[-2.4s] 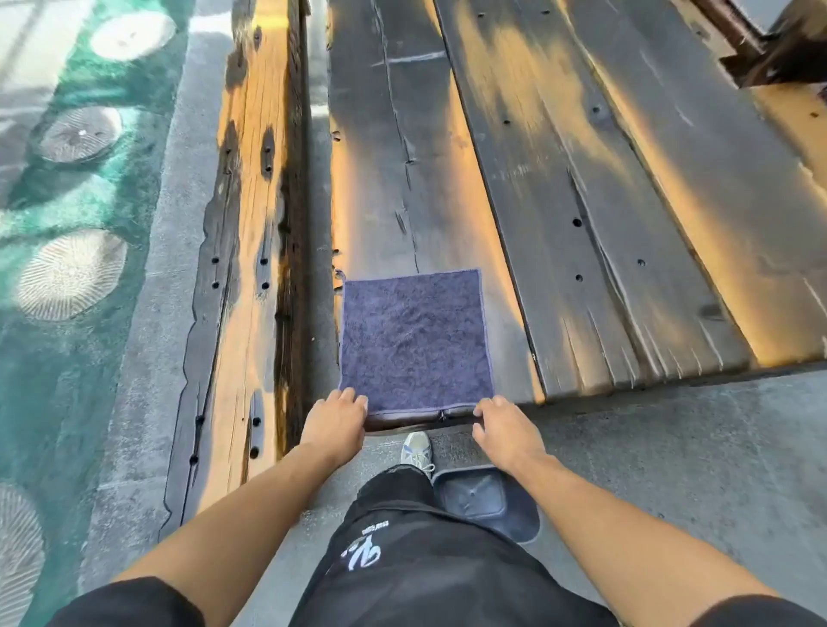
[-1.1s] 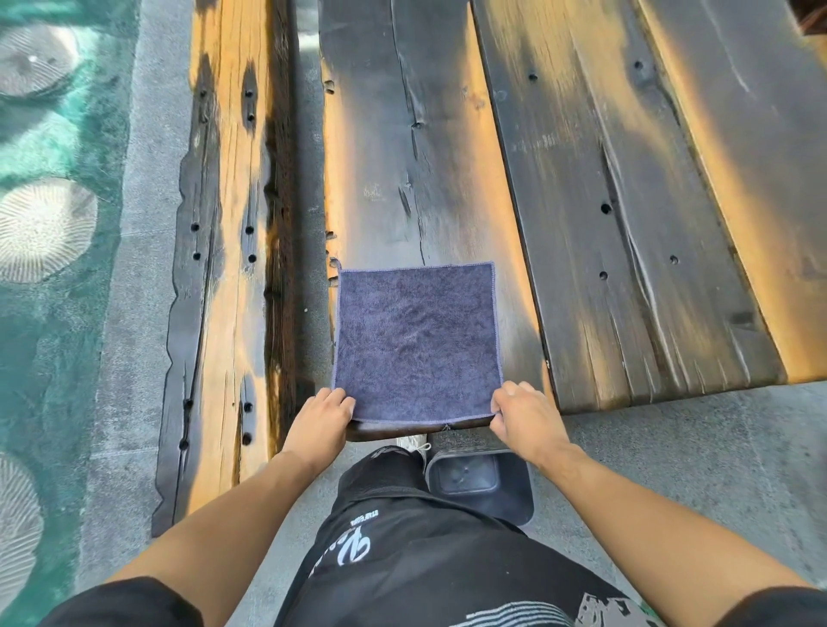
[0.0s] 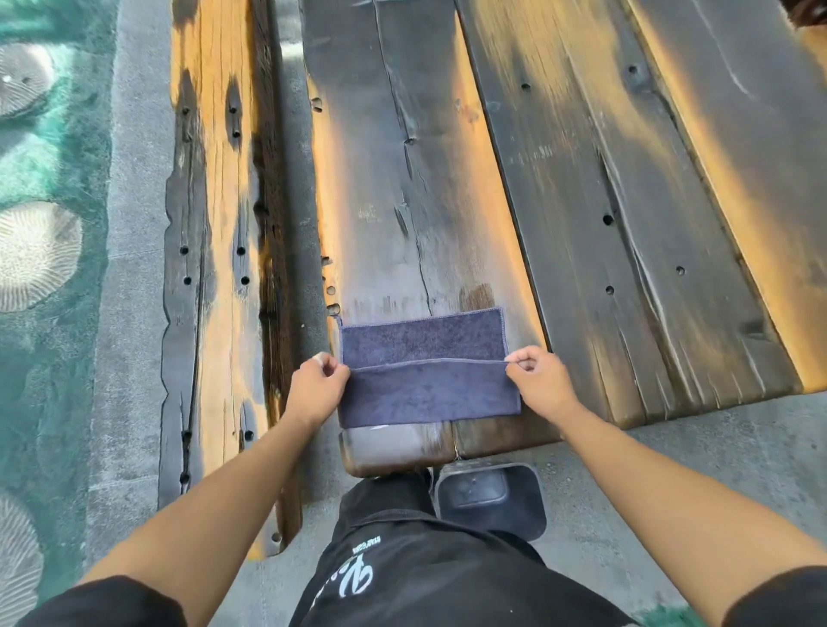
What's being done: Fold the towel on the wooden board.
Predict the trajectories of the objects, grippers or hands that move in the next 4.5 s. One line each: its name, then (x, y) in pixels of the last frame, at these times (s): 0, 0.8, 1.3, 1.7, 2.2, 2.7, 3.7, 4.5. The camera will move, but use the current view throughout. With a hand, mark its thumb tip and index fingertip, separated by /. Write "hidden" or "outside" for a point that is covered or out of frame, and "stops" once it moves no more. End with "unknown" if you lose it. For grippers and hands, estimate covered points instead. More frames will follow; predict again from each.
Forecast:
purple towel: (426, 370) (424, 355) (424, 353) (421, 353) (421, 354) (422, 355) (419, 362) (394, 346)
left hand: (341, 368)/(339, 380) (336, 333)/(337, 334) (335, 328)/(333, 334) (350, 343)/(337, 357) (347, 387)/(339, 392) (347, 389)/(336, 399) (487, 316)/(456, 319) (381, 345)/(365, 336)
right hand: (510, 369)/(507, 367) (499, 312)/(501, 314) (503, 311)/(506, 318) (498, 339)/(512, 343) (509, 372)/(514, 388) (513, 372)/(515, 394) (458, 375)/(459, 344) (375, 393)/(365, 356)

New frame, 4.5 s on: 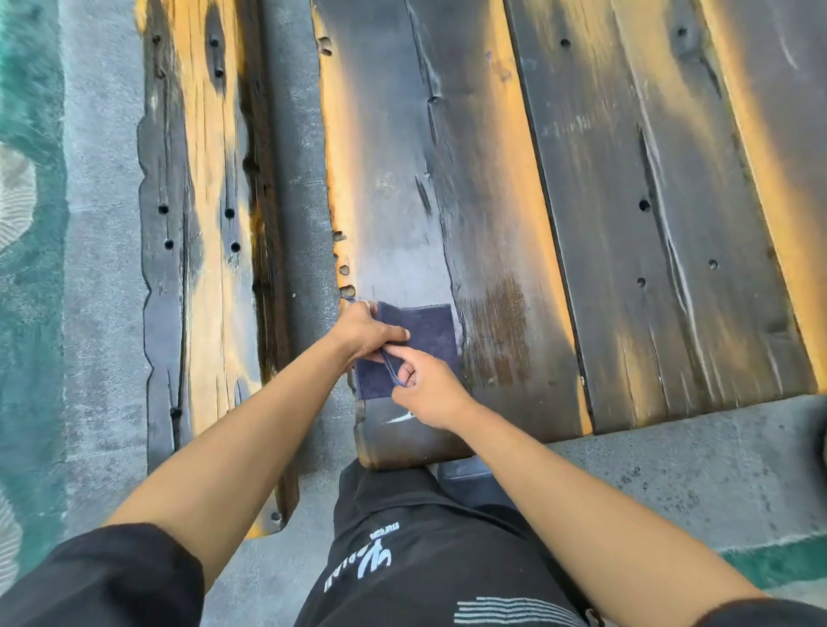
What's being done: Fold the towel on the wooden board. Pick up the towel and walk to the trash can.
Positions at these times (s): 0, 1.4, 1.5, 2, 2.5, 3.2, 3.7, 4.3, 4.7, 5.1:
purple towel: (420, 339) (400, 350) (401, 352) (426, 397) (506, 554) outside outside outside (503, 624) (510, 576)
left hand: (403, 335)/(386, 325) (367, 390)/(351, 387) (366, 393)/(354, 389) (390, 436)/(384, 423) (460, 600)/(478, 538) outside outside outside (475, 615)/(508, 596) (508, 531)/(499, 521)
right hand: (399, 389)/(386, 347) (437, 377)/(442, 373) (437, 380)/(439, 386) (466, 413)/(459, 402) (554, 538)/(529, 527) outside outside outside (504, 616)/(506, 620) (520, 574)/(522, 567)

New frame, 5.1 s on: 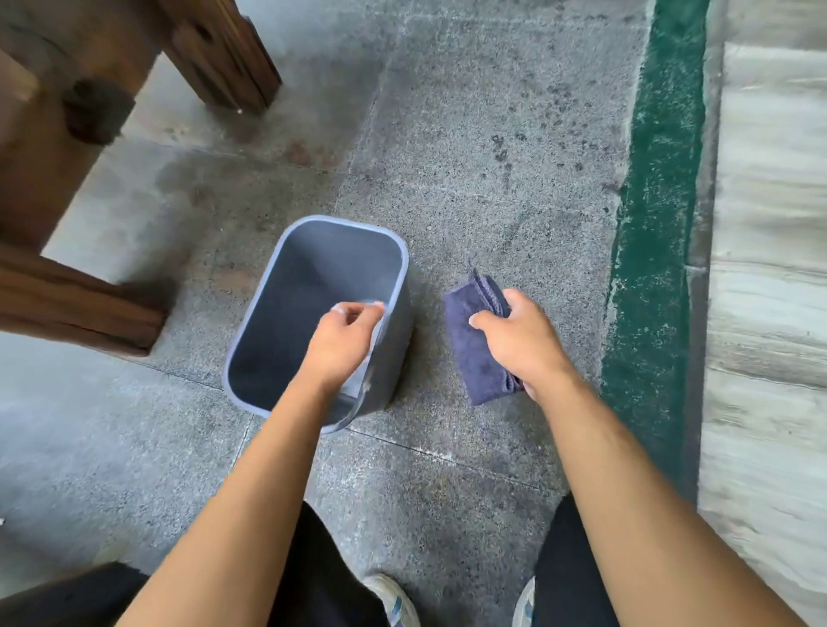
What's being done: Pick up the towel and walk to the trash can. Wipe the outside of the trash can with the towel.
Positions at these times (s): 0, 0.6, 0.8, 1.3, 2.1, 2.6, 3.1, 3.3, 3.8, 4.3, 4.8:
purple towel: (479, 341) (455, 313) (436, 326) (361, 374) (367, 383) (343, 425) (318, 415) (308, 411) (292, 393) (292, 372) (295, 394)
gray plastic trash can: (323, 323) (314, 320) (338, 336) (323, 373) (317, 379) (331, 371) (321, 372) (324, 371) (313, 378) (306, 377) (307, 370)
left hand: (382, 306)/(378, 320) (379, 298)/(381, 307) (356, 291)/(371, 297) (348, 296)/(382, 321) (274, 338)/(281, 343) (278, 386)/(276, 357) (267, 423)/(269, 373) (264, 423)/(262, 381) (259, 432)/(261, 406) (252, 404)/(253, 386) (263, 405)/(272, 383)
right hand: (474, 317)/(475, 312) (442, 276)/(446, 283) (424, 291)/(429, 297) (360, 335)/(384, 336) (353, 355)/(373, 350) (310, 397)/(316, 380) (298, 389)/(288, 368) (283, 394)/(276, 368) (285, 370)/(273, 349) (286, 353)/(281, 350) (282, 426)/(274, 384)

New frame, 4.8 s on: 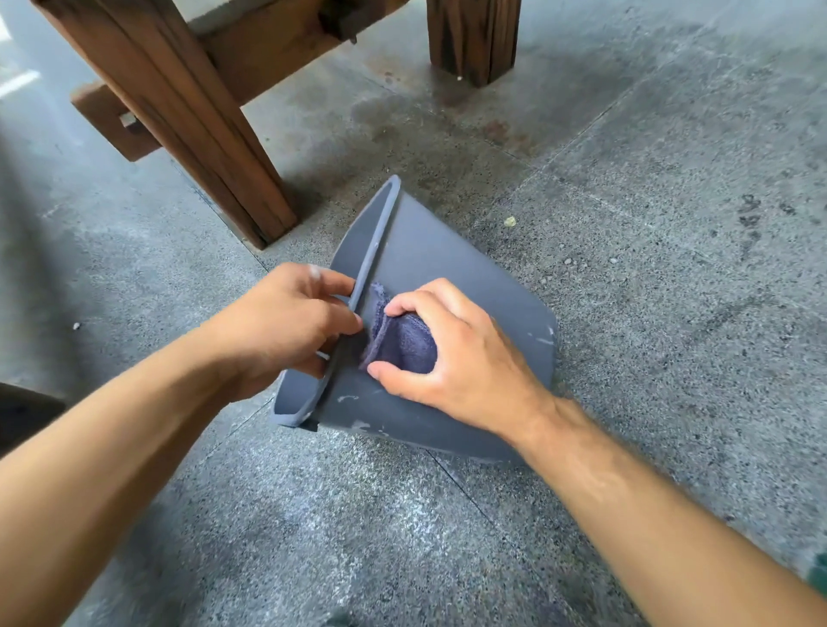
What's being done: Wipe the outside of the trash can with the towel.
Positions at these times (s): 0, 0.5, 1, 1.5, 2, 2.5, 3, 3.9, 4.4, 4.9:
purple towel: (406, 341) (520, 415) (599, 435) (437, 313) (410, 287) (443, 309) (504, 348) (584, 374) (405, 264) (398, 258)
gray plastic trash can: (420, 330) (422, 333) (428, 332) (424, 347) (424, 348) (423, 342) (421, 338) (429, 373) (423, 382) (431, 378)
left hand: (362, 332)/(384, 313) (348, 325)/(349, 301) (340, 329)/(354, 295) (368, 333)/(381, 307) (352, 341)/(376, 312) (346, 335)/(371, 306) (347, 324)/(350, 269) (356, 308)/(356, 281) (374, 328)/(390, 284) (371, 347)/(404, 288)
right hand: (371, 372)/(387, 315) (495, 444)/(505, 392) (566, 418)/(581, 393) (407, 278)/(421, 256) (381, 291)/(385, 262) (421, 316)/(423, 289) (480, 353)/(481, 329) (570, 341)/(582, 311) (407, 219)/(415, 219) (391, 239)/(414, 185)

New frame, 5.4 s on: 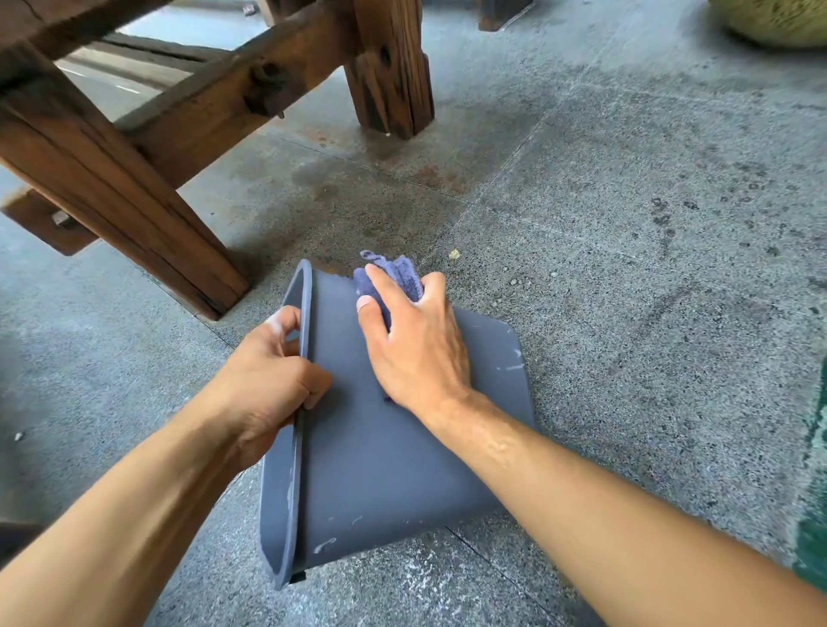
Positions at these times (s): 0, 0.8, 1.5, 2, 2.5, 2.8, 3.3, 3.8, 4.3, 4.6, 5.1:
purple towel: (388, 297) (515, 332) (540, 400) (534, 346) (399, 339) (376, 319) (461, 294) (550, 306) (568, 313) (441, 301) (352, 282)
gray plastic trash can: (394, 416) (397, 423) (389, 455) (399, 433) (415, 370) (414, 367) (401, 373) (407, 376) (416, 388) (446, 400) (452, 399)
left hand: (316, 396)/(335, 344) (287, 419)/(330, 352) (255, 289)/(296, 322) (285, 343)/(334, 335) (333, 360)/(364, 311) (343, 332)/(382, 327) (316, 332)/(359, 326) (277, 304)/(325, 315) (302, 308)/(353, 327) (341, 311)/(384, 322) (315, 272)/(392, 310)
right hand: (366, 298)/(372, 265) (506, 312)/(504, 325) (543, 356)/(534, 381) (549, 306)/(529, 319) (380, 308)/(372, 286) (355, 341)/(351, 306) (446, 306)/(444, 285) (541, 286)/(537, 274) (559, 275)/(553, 262) (420, 270)/(415, 244) (333, 299)/(334, 290)

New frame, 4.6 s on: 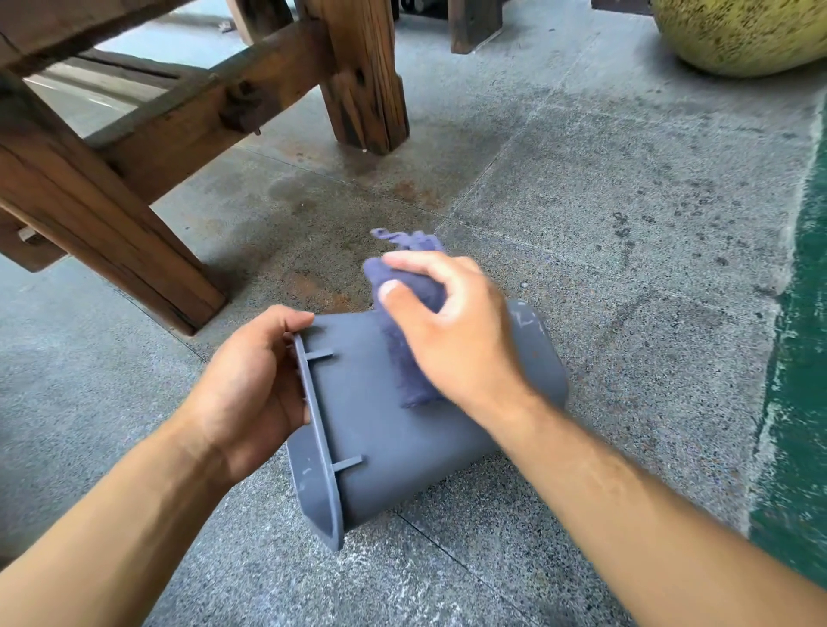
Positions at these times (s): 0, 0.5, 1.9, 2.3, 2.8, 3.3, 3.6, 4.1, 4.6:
purple towel: (408, 313) (323, 296) (484, 308) (540, 331) (448, 333) (474, 349) (551, 353) (501, 335) (462, 346)
gray plastic trash can: (416, 407) (420, 406) (395, 426) (395, 426) (395, 425) (392, 425) (396, 424) stops
left hand: (313, 324)/(356, 334) (287, 288)/(363, 323) (259, 314)/(307, 350) (256, 317)/(310, 348) (260, 313)/(312, 350) (264, 317)/(311, 349) (263, 321)/(311, 351) (271, 317)/(325, 351) (275, 316)/(339, 356)
right hand: (387, 284)/(383, 260) (304, 313)/(306, 304) (474, 302)/(465, 303) (533, 310)/(523, 320) (420, 338)/(418, 313) (457, 363)/(454, 328) (527, 352)/(530, 317) (479, 352)/(502, 280) (476, 366)/(456, 309)

